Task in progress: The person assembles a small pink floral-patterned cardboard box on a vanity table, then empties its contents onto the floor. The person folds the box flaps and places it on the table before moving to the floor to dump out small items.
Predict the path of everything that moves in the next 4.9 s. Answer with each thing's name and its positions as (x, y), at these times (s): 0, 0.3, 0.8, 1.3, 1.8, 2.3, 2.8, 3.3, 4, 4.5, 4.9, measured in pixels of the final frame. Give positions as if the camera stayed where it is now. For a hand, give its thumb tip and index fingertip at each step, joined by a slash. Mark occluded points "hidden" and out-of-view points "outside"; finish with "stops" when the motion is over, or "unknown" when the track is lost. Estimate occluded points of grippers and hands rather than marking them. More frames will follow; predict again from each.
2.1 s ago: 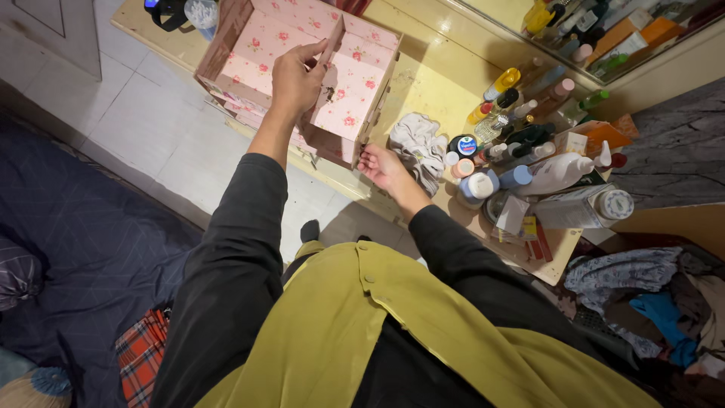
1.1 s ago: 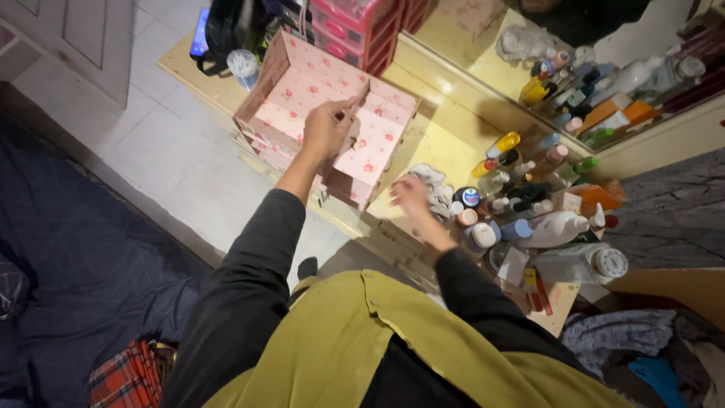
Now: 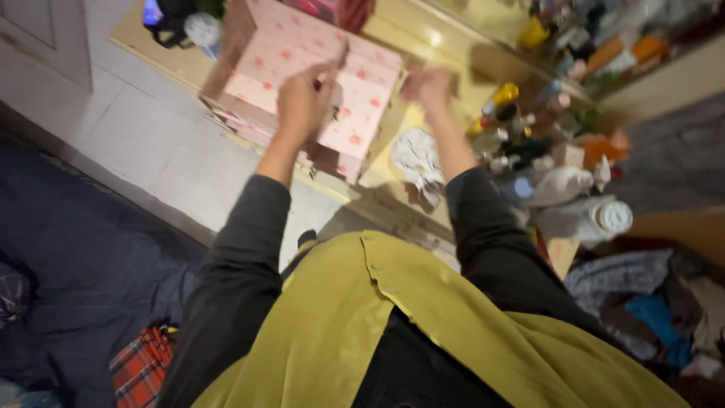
pink floral cardboard organizer box: (304, 85) (312, 90) (310, 87) (308, 78) (314, 74) (313, 79) (313, 78) (317, 83) (308, 78) (319, 82) (317, 84)
left hand: (333, 81)/(332, 67) (328, 87)/(332, 64) (324, 79)/(330, 60) (316, 64)/(322, 40) (319, 56)/(322, 32) (323, 61)/(328, 39) (328, 60)/(332, 41) (331, 76)/(330, 81) (324, 106)/(334, 105) (336, 105)/(337, 100) (338, 96)/(332, 103)
right hand: (416, 77)/(411, 74) (392, 141)/(386, 139) (384, 125)/(380, 128) (385, 113)/(384, 118) (385, 149)/(382, 147) (379, 154)/(381, 156) (377, 158)/(381, 155) (430, 34)/(427, 29) outside (400, 61)/(402, 54) (399, 72)/(399, 57)

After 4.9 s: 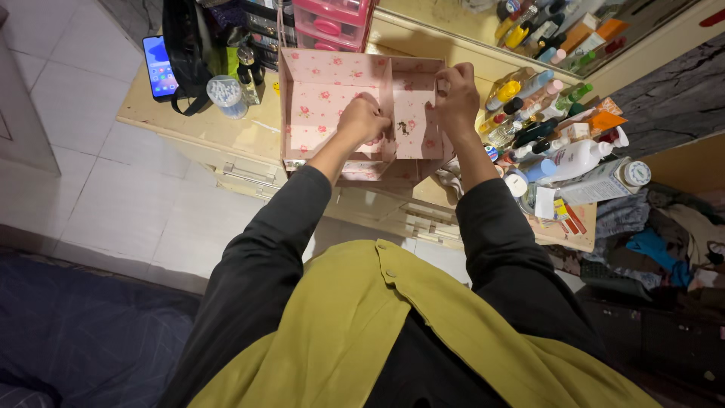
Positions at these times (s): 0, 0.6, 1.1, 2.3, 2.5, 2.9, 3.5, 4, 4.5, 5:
pink floral cardboard organizer box: (362, 116) (368, 115) (366, 115) (368, 115) (365, 117) (362, 133) (356, 121) (358, 120) (362, 117) (354, 116)
left hand: (386, 123)/(380, 130) (342, 23)/(346, 34) outside (301, 169)/(308, 150) (272, 163)/(274, 151) (277, 162)/(279, 155) (288, 165)/(286, 160) (275, 163)/(271, 158) outside outside
right hand: (439, 90)/(439, 77) (432, 100)/(438, 81) (429, 100)/(439, 80) (383, 166)/(385, 163) (388, 170)/(391, 168) (370, 173)/(365, 167) (353, 160)/(351, 163) (354, 159)/(351, 162) (355, 161)/(351, 164) (349, 161)/(346, 161)

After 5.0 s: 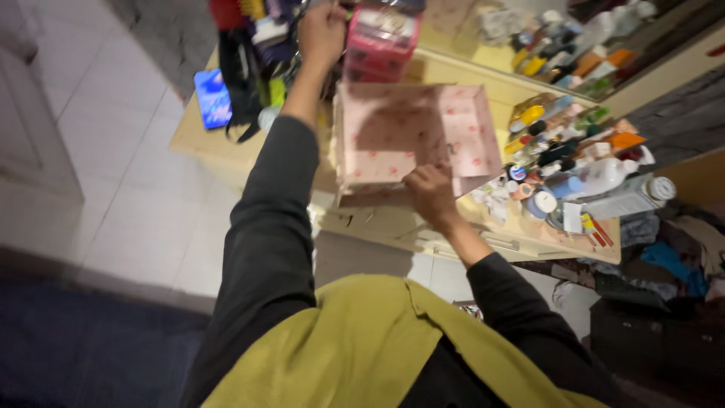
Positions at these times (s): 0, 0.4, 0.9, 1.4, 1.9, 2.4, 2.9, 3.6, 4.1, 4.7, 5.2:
left hand: (342, 17)/(342, 19) (337, 151)/(338, 141) (337, 166)/(335, 167) (336, 163)/(337, 168) (333, 161)/(335, 164) (368, 15)/(369, 18) (320, 36)/(323, 35) (336, 96)/(338, 91) (340, 100)/(340, 94) outside (330, 112)/(333, 115)
right hand: (408, 182)/(407, 182) (407, 182)/(404, 184) (407, 180)/(404, 184) (409, 180)/(406, 183) (409, 179)/(406, 179) (411, 176)/(408, 178) (409, 179)/(408, 179) (413, 178)/(409, 179) (421, 182)/(420, 178) stops

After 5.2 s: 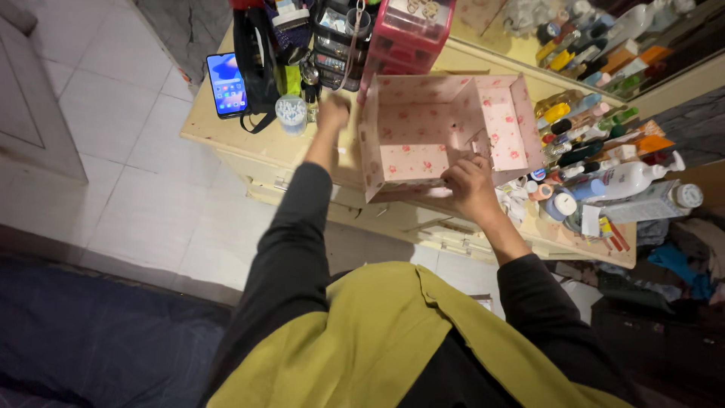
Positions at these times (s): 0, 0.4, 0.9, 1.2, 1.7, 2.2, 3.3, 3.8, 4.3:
left hand: (347, 104)/(350, 107) (356, 120)/(359, 114) (358, 122)/(363, 117) (355, 124)/(360, 116) (359, 40)/(354, 40) outside (359, 150)/(366, 153) (358, 171)/(360, 165) (366, 175)/(367, 177)

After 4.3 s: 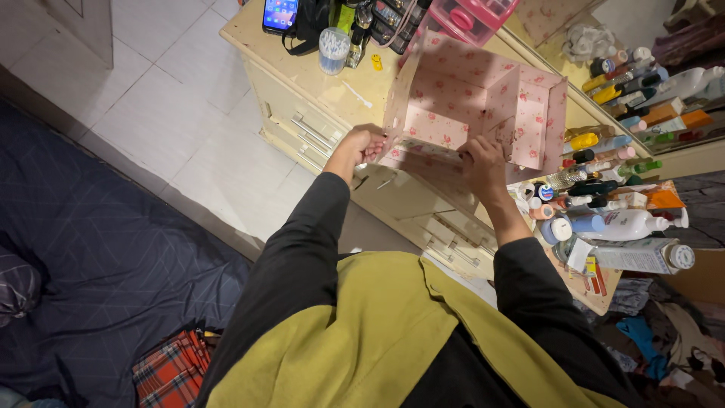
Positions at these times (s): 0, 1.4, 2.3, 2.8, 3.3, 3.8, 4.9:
pink floral cardboard organizer box: (476, 109) (491, 114) (471, 113) (478, 129) (479, 130) (490, 132) (496, 132)
left hand: (384, 138)/(384, 140) outside (380, 152)/(382, 153) (383, 167)/(386, 170) (376, 167)/(380, 165) (423, 30)/(420, 34) (511, 175)/(511, 151)
right hand: (466, 153)/(462, 152) (466, 152)/(466, 149) (470, 162)/(467, 160) (482, 176)/(477, 172) (482, 176)/(478, 173) (480, 177)/(480, 174) (561, 175)/(561, 171)

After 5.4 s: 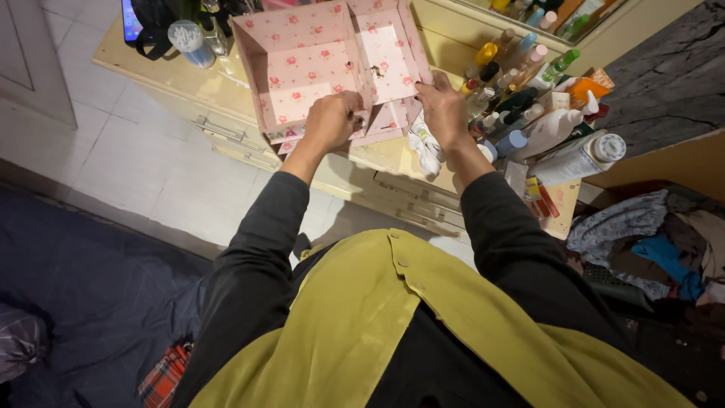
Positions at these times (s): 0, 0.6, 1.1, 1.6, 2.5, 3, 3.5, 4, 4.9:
pink floral cardboard organizer box: (331, 77) (334, 73) (328, 69) (319, 63) (310, 61) (294, 70) (288, 67) (283, 61) (279, 62)
left hand: (360, 121)/(359, 109) (376, 114)/(353, 85) (362, 81)/(346, 46) (354, 73)/(339, 43) (341, 75)/(324, 38) (325, 83)/(315, 45) (322, 87)/(309, 46) (318, 80)/(303, 38) (312, 74)/(304, 41)
right hand: (420, 95)/(417, 87) (422, 106)/(436, 71) (425, 99)/(423, 98) (424, 92)/(421, 87) (418, 98)/(420, 99) (415, 82)/(414, 82) (405, 68)/(401, 66) (411, 64)/(405, 61) (360, 61)/(354, 65)

